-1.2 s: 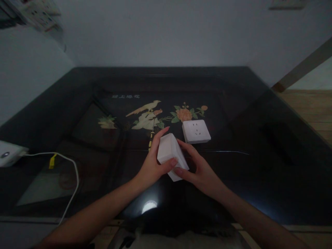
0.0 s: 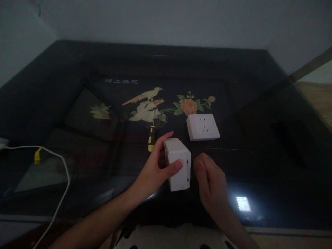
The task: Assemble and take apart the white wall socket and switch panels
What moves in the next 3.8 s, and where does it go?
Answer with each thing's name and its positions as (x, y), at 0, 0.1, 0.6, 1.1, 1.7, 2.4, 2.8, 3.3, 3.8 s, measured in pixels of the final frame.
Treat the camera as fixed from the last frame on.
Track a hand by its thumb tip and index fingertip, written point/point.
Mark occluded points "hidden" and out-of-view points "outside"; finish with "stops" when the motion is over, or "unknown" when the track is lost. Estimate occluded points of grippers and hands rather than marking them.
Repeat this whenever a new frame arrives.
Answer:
white wall switch box: (178, 163) (177, 162) (177, 160) (179, 157) (178, 159) (180, 160) (178, 157) (164, 189) (164, 176)
left hand: (184, 161)/(171, 135) (184, 160)/(171, 134) (188, 168)/(172, 134) (188, 174)/(176, 134) (188, 174)/(183, 150) (185, 174)/(185, 154) (185, 172)/(181, 146) (140, 189)/(169, 140) (145, 178)/(163, 127)
right hand: (198, 160)/(196, 175) (196, 161)/(194, 176) (188, 166)/(185, 145) (190, 171)/(183, 146) (191, 170)/(182, 150) (194, 170)/(198, 161) (192, 170)/(196, 156) (171, 138)/(167, 137) unknown

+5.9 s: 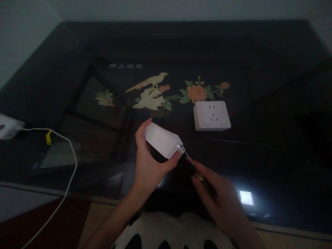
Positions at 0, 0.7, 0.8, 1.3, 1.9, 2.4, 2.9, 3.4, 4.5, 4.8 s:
white wall switch box: (163, 140) (171, 147) (171, 146) (171, 147) (171, 143) (172, 145) (169, 143) (167, 141) stops
yellow and black screwdriver: (198, 173) (195, 180) (195, 179) (194, 174) (195, 172) (193, 174) (191, 172) (193, 169) (193, 155) (194, 149)
left hand: (179, 152)/(152, 122) (184, 159)/(159, 127) (184, 160)/(157, 127) (182, 156)/(170, 134) (182, 152)/(184, 141) (182, 151)/(186, 143) (181, 150)/(186, 144) (180, 149)/(184, 142) stops
right hand: (194, 179)/(184, 160) (192, 186)/(191, 161) (193, 185)/(191, 160) (193, 182)/(191, 158) (193, 178)/(183, 172) (190, 176)/(183, 179) (188, 172)/(180, 179) (189, 170)/(181, 172) (202, 169)/(189, 161) (205, 165)/(194, 152)

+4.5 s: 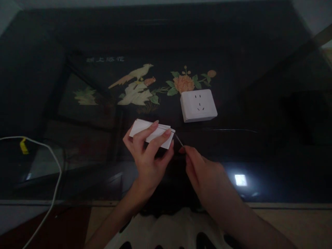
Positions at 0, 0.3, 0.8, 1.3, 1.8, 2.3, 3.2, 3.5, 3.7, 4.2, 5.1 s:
white wall switch box: (152, 133) (152, 134) (151, 134) (151, 136) (154, 137) (154, 138) (154, 140) stops
yellow and black screwdriver: (183, 147) (184, 142) (186, 135) (186, 137) (193, 154) (193, 159) (184, 166) (188, 169) (187, 169) (186, 169) (183, 160)
left hand: (169, 140)/(171, 134) (169, 141)/(170, 135) (167, 142)/(170, 135) (166, 144)/(168, 137) (171, 143)/(144, 116) (167, 145)/(153, 119) (169, 145)/(158, 125) (170, 146)/(157, 124) (170, 147)/(153, 122) (170, 148)/(151, 123) (170, 148)/(157, 128)
right hand: (191, 160)/(179, 153) (195, 156)/(183, 144) (202, 136)/(186, 133) (202, 131)/(187, 131) (190, 156)/(180, 148) (189, 163)/(178, 153) (183, 172)/(172, 159) (184, 172)/(175, 160) (184, 173)/(174, 161) (182, 173)/(174, 162) (187, 169)/(177, 158)

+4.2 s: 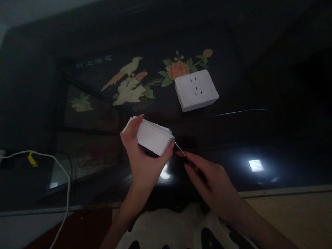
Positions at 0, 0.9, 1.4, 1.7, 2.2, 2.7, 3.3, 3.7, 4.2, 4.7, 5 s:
white wall switch box: (150, 136) (152, 137) (153, 137) (151, 136) (156, 135) (155, 136) (154, 135) (149, 134) (152, 136) (143, 132) (151, 129)
yellow and black screwdriver: (190, 162) (185, 152) (185, 155) (184, 147) (185, 145) (189, 143) (192, 135) (202, 144) (189, 153) (191, 149) (188, 152)
left hand: (170, 142)/(143, 117) (170, 142)/(150, 122) (170, 141)/(153, 124) (169, 141)/(154, 124) (172, 143)/(160, 124) (170, 143)/(160, 124) (169, 143)/(159, 123) (166, 141)/(125, 116) (163, 142)/(138, 119) (169, 143)/(125, 114) (172, 142)/(135, 116)
right hand: (187, 166)/(176, 156) (191, 161)/(180, 151) (185, 163)/(171, 153) (192, 160)/(179, 146) (188, 155)/(174, 145) (204, 151)/(184, 142) (211, 129)/(189, 133) (204, 151)/(188, 139) (178, 159)/(170, 137) (184, 154)/(173, 131) (181, 158)/(172, 134)

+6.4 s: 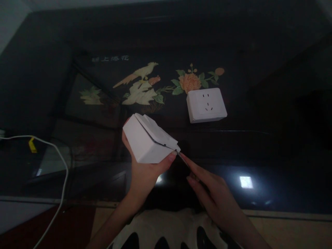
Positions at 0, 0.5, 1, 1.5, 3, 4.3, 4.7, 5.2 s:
white wall switch box: (153, 137) (148, 137) (153, 131) (150, 134) (147, 139) (145, 136) (145, 136) (146, 143)
yellow and black screwdriver: (193, 174) (185, 166) (184, 165) (180, 156) (176, 157) (175, 155) (176, 149) (180, 136)
right hand: (188, 178)/(179, 154) (183, 176)/(176, 152) (176, 166)/(170, 146) (180, 166)/(174, 146) (173, 163)/(166, 145) (165, 155)/(160, 138) (170, 152)/(167, 137) (172, 147)/(165, 135)

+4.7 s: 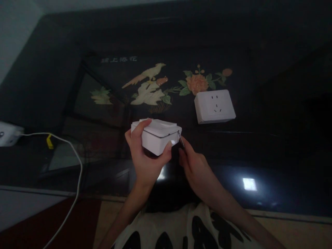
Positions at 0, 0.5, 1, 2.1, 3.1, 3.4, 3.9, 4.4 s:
white wall switch box: (157, 136) (160, 142) (153, 134) (159, 131) (162, 138) (154, 135) (160, 129) (174, 135)
yellow and black screwdriver: (184, 149) (189, 137) (184, 152) (183, 156) (191, 159) (184, 146) (193, 138) (206, 131)
white switch cover frame: hidden hidden hidden hidden (180, 113) (198, 59) stops
left hand: (169, 142)/(151, 122) (180, 144)/(143, 118) (174, 140)/(135, 113) (177, 142)/(149, 122) (175, 142)/(158, 126) (170, 141)/(139, 122) (146, 124)/(157, 111) (178, 142)/(161, 107)
right hand: (179, 151)/(175, 137) (181, 147)/(174, 135) (184, 157)/(173, 143) (176, 157)/(166, 154) (179, 141)/(178, 127) (178, 149)/(175, 137) (200, 143)/(188, 131) (209, 134)/(198, 125)

